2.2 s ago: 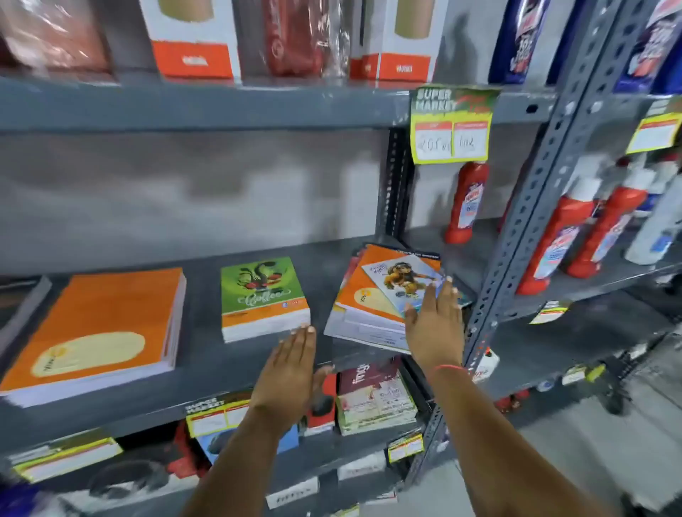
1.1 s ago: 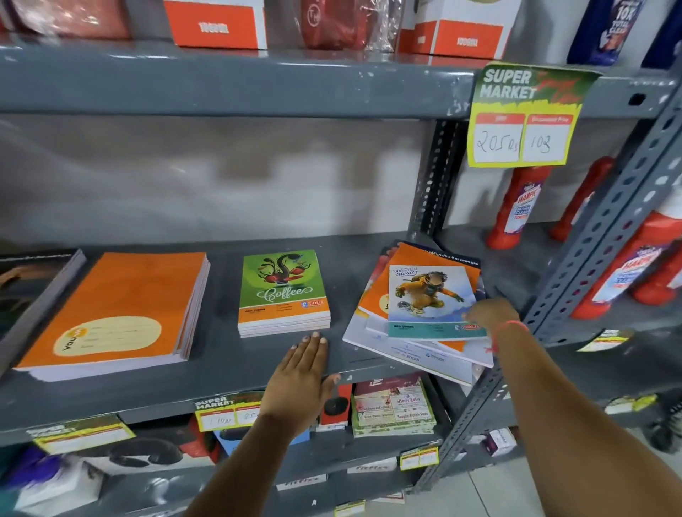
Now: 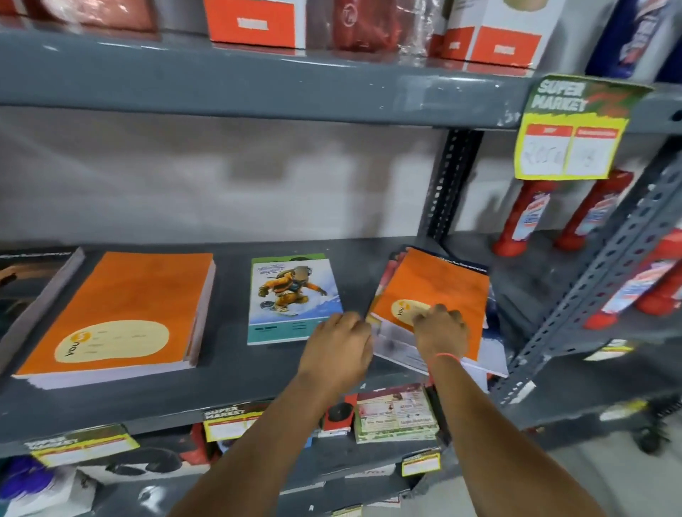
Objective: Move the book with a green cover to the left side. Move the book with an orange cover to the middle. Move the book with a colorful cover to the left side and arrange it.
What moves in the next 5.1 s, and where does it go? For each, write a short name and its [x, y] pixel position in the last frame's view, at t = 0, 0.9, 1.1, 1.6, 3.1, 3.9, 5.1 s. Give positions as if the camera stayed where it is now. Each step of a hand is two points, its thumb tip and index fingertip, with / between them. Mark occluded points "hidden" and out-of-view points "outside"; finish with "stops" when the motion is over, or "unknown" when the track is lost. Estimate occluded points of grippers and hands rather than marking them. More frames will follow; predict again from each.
orange notebook: [432, 298] [436, 298] [393, 273] [103, 311] [127, 321] stops
colorful "Present is a gift" notebook: [488, 350] [488, 350] [488, 350] [488, 350] [469, 308] outside outside
left hand: [364, 336]/[362, 335] [378, 297]/[381, 299] [332, 284]/[340, 284] [37, 324]/[25, 328] [393, 316]/[385, 313] outside [79, 304]/[96, 297]
right hand: [426, 313]/[440, 313] [456, 334]/[460, 326] [419, 304]/[432, 300] [169, 330]/[177, 327] [486, 340]/[494, 337] [92, 309]/[98, 302] [196, 290]/[205, 277]

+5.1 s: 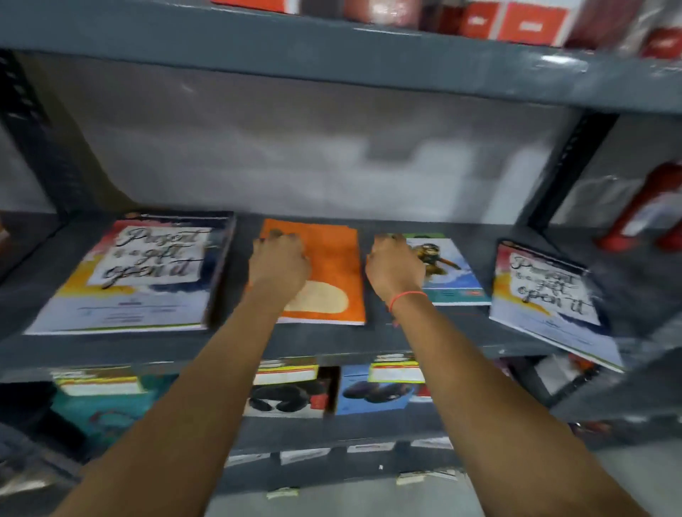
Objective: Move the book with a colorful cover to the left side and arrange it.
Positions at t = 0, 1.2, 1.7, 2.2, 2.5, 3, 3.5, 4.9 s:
colorful "Present is a gift" notebook: [552, 301] [621, 294] [421, 235] [107, 263] [100, 273] [109, 272] [123, 268] [139, 259]
stack of large dark-covered notebooks: [143, 264] [143, 264] [143, 264] [143, 264] [153, 277] [171, 302] [191, 329] [165, 320]
left hand: [295, 255]/[297, 251] [534, 290]/[520, 275] [332, 260]/[332, 245] [40, 289]/[64, 270] [55, 323]/[50, 315] [61, 313]/[58, 287] [60, 341]/[57, 303] [54, 324]/[52, 301]
right hand: [381, 252]/[380, 242] [628, 334]/[615, 332] [452, 266]/[451, 262] [201, 283]/[200, 274] [196, 302]/[204, 294] [181, 296]/[212, 277] [186, 331]/[211, 295] [187, 313]/[207, 290]

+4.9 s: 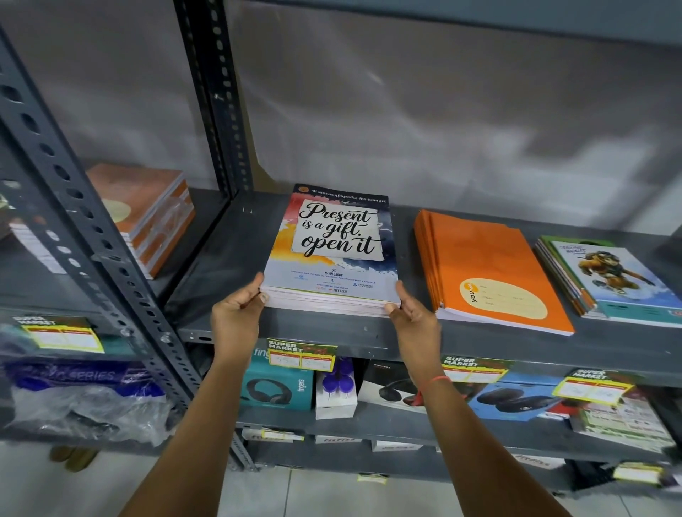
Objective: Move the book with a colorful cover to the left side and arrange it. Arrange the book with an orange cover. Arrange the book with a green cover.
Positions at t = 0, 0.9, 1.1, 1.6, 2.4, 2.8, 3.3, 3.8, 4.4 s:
stack of orange notebooks: [428, 264] [428, 264] [428, 264] [495, 321] [495, 318] [492, 315] stops
left hand: [265, 297]/[259, 275] [261, 292]/[256, 277] [336, 288]/[315, 256] [460, 297]/[439, 279] [454, 307]/[443, 286] [444, 308]/[436, 286] [443, 307]/[438, 287] [446, 305]/[439, 286] [623, 314]/[588, 283]
right hand: [386, 301]/[396, 280] [394, 304]/[397, 280] [474, 321]/[476, 278] [545, 298]/[547, 280] [548, 322]/[544, 292] [550, 318]/[548, 290] [552, 317]/[549, 293] [552, 313]/[550, 293] outside

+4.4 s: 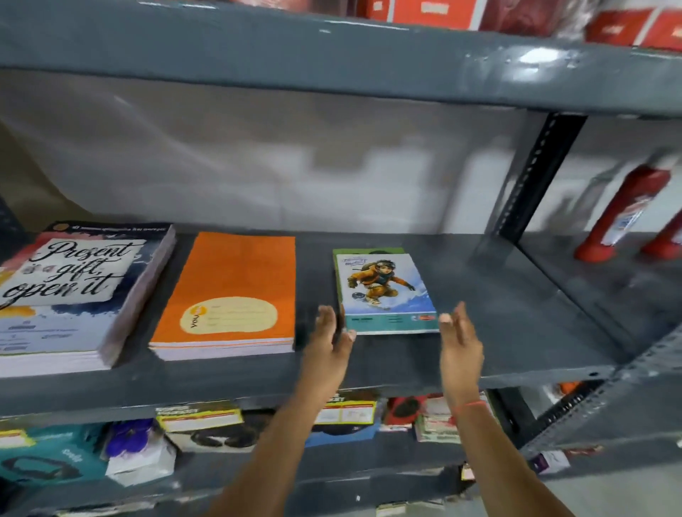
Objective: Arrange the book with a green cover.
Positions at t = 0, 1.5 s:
stack of small green notebooks: [339, 286] [379, 323]
right hand: [441, 315]/[458, 302] [424, 319]/[429, 300]

